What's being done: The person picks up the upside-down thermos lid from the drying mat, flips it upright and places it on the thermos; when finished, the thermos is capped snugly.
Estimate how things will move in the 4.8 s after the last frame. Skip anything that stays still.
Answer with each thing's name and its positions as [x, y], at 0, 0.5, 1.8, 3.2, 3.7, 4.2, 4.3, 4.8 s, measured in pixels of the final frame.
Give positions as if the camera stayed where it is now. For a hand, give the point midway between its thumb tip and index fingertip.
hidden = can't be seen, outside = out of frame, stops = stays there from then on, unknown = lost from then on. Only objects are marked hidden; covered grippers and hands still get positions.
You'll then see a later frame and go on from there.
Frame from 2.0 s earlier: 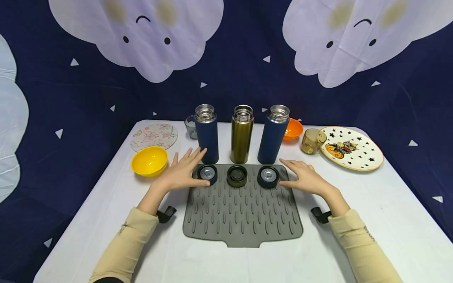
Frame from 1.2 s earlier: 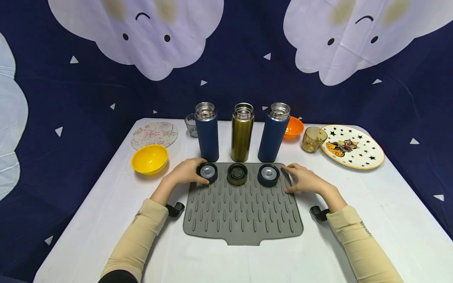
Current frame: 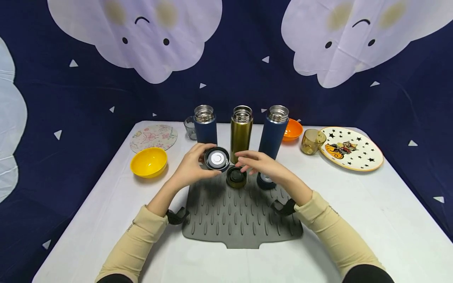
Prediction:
dark blue thermos lid: [217, 159] [220, 162] [213, 164] [201, 106] [202, 107] [203, 110] stops
left hand: [219, 159] [221, 162] [215, 163] [203, 105] stops
right hand: [239, 157] [231, 160] [221, 169] [212, 147] [208, 144] stops

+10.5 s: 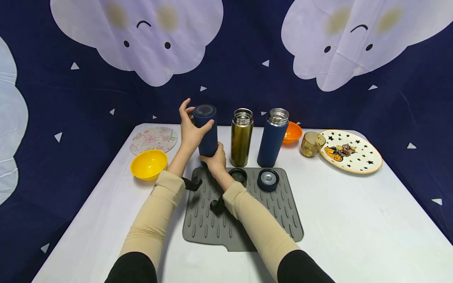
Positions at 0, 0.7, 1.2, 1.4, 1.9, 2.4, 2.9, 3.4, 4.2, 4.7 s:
left hand: [202, 110] [201, 114] [205, 114] [205, 114] [205, 115] [205, 115] [204, 114] [203, 114] [241, 163] [240, 177]
right hand: [208, 149] [208, 149] [208, 149] [208, 149] [208, 148] [212, 155] [250, 163] [282, 167] [284, 177] [284, 177]

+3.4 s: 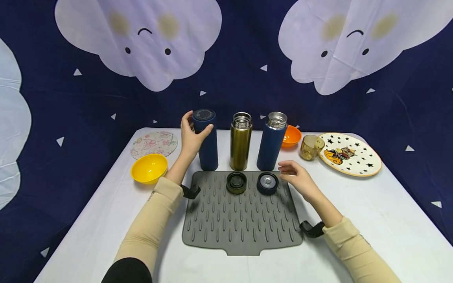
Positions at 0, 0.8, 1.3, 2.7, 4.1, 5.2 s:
gold thermos lid: [236, 182] [236, 182] [237, 181] [236, 162] [237, 163] [241, 114]
left hand: [202, 118] [240, 166] [240, 180] [239, 162] [237, 159] [241, 113]
right hand: [281, 170] [283, 179] [283, 180] [250, 162] [245, 166] [243, 151]

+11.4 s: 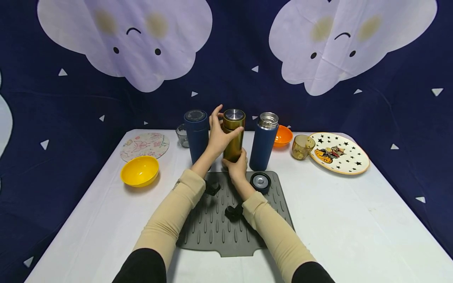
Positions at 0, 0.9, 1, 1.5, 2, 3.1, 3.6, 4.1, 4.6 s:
right hand: [232, 153] [232, 153] [232, 153] [232, 153] [232, 153] [232, 152] [232, 153] [236, 152] [260, 156]

